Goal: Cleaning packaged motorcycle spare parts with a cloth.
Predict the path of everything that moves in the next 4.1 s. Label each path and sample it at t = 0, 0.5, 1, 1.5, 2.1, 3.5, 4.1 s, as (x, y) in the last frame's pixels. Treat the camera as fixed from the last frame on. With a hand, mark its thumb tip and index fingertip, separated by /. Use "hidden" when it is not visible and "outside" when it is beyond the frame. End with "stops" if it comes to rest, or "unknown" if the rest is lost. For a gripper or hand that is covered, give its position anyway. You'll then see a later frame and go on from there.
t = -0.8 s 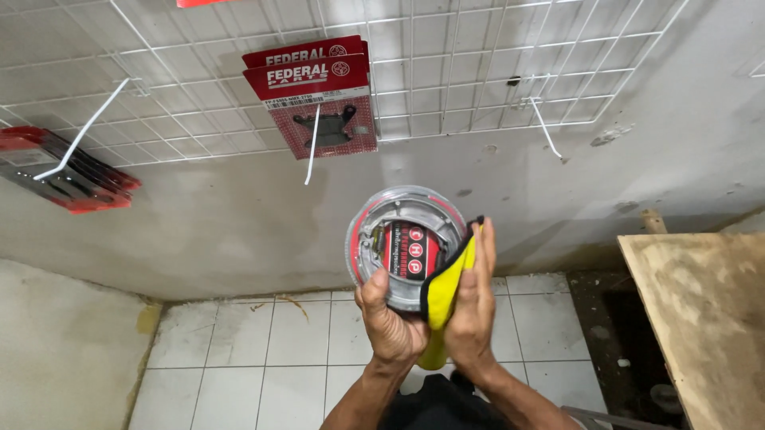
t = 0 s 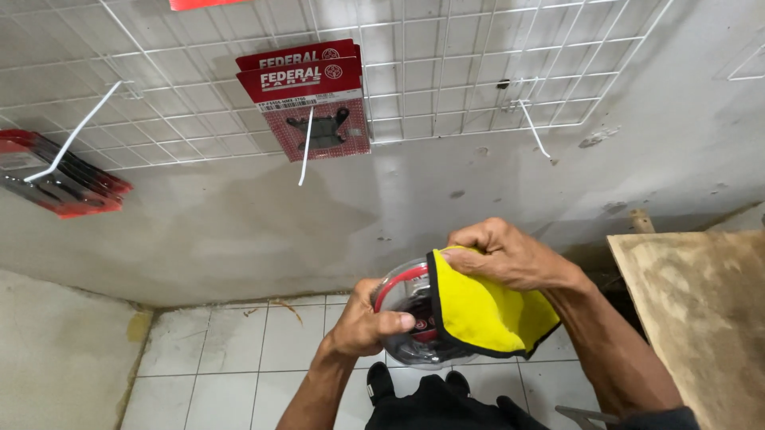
round clear plastic brake shoe package: (424, 311) (405, 299) (384, 238) (387, 229) (402, 233) (429, 231) (421, 257)
yellow and grey cleaning cloth: (488, 306) (445, 289) (418, 284) (434, 275) (439, 239) (471, 235) (454, 255)
left hand: (404, 323)/(417, 308) (394, 293)/(399, 286) (357, 237)/(366, 227) (362, 255)/(370, 227) (387, 264)/(396, 239) (387, 300)/(390, 217) (419, 284)/(423, 248)
right hand: (447, 263)/(473, 277) (423, 238)/(437, 261) (445, 239)/(424, 253) (447, 242)/(428, 229) (444, 213)/(449, 193) (469, 214)/(463, 191) (458, 236)/(454, 215)

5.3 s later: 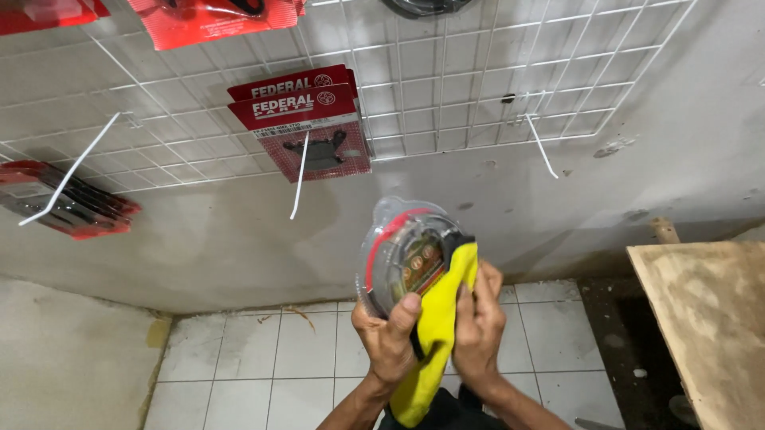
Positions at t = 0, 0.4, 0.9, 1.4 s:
round clear plastic brake shoe package: (412, 263) (440, 278) (415, 271) (437, 293)
yellow and grey cleaning cloth: (439, 317) (465, 279) (449, 285) (463, 282)
left hand: (416, 304)/(418, 275) (440, 331)/(428, 303) (406, 308)/(409, 275) (430, 321)/(431, 298)
right hand: (458, 288)/(456, 259) (425, 288)/(417, 259) (432, 323)/(431, 268) (436, 301)/(420, 264)

